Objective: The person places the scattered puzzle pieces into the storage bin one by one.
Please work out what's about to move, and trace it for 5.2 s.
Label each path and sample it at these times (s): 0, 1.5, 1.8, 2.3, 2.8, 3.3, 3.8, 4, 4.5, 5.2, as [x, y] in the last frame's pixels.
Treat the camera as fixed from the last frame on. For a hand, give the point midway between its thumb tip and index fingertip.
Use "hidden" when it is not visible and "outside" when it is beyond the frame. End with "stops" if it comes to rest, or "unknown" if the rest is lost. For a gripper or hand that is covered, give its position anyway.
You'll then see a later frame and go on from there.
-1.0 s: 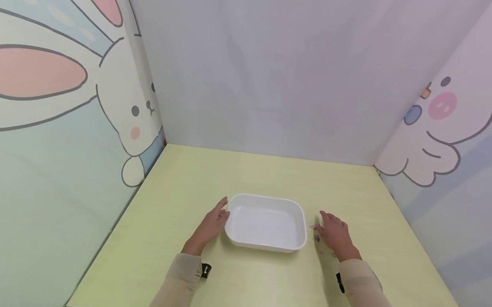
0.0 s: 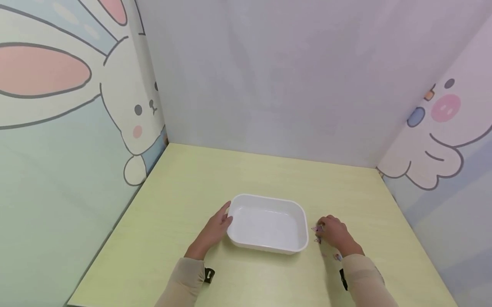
pink triangular puzzle piece: [316, 229] [313, 226] [313, 222] [312, 215] [305, 208] [291, 204] [275, 203] [268, 202] [253, 208] [245, 214]
right hand: [320, 233] [316, 230] [315, 227] [314, 219] [308, 211] [292, 207] [275, 206] [269, 206] [255, 212] [245, 219]

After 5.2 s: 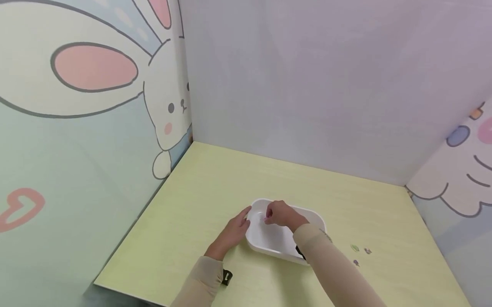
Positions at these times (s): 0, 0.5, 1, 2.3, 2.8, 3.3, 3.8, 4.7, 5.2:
right hand: [267, 224] [266, 227] [265, 227] [268, 216] [274, 213] [295, 208] [311, 208] [345, 222] [358, 240]

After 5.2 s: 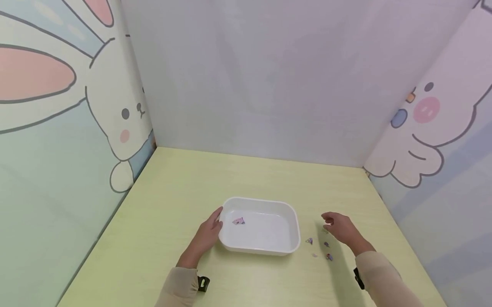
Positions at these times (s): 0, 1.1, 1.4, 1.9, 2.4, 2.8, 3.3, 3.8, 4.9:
green puzzle piece: [325, 231] [325, 231] [324, 231] [323, 230] [321, 229] [321, 226] [317, 220] [313, 211] [287, 201]
right hand: [326, 225] [328, 234] [326, 235] [326, 235] [325, 234] [324, 230] [319, 223] [315, 215] [288, 204]

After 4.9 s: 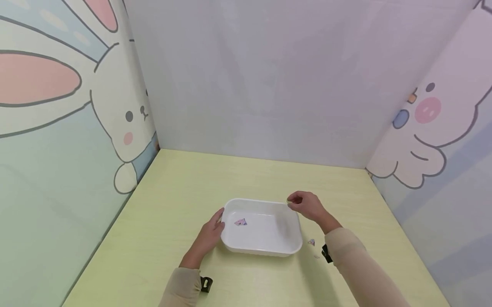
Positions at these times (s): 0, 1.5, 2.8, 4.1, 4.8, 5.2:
green puzzle piece: [289, 202] [258, 213] [256, 220] stops
right hand: [290, 205] [259, 217] [258, 225] [258, 225] [256, 222] [258, 216]

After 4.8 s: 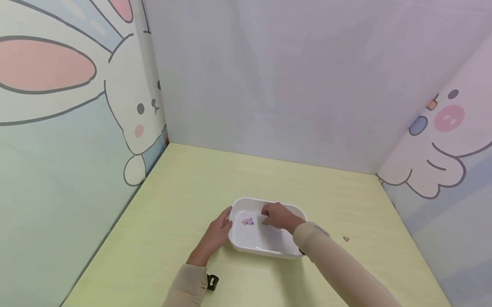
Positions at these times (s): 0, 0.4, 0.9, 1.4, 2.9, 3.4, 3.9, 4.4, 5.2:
right hand: [263, 222] [266, 217] [272, 210] [283, 204] [333, 216] [344, 226] [348, 233] [349, 239] [347, 242]

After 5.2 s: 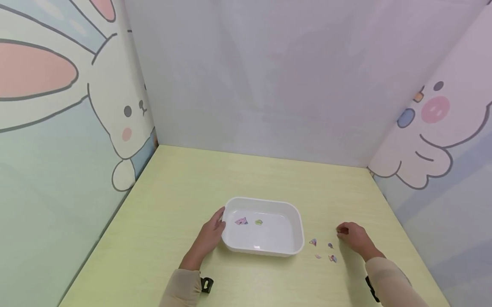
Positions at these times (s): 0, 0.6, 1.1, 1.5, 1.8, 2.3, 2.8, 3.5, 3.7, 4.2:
small pink and purple puzzle piece: [338, 234] [338, 232] [338, 232] [339, 229] [338, 227] [334, 221] [328, 214] [314, 205] [310, 203] [298, 201]
right hand: [341, 236] [341, 236] [341, 236] [342, 235] [340, 231] [336, 226] [329, 219] [315, 208] [311, 207] [297, 204]

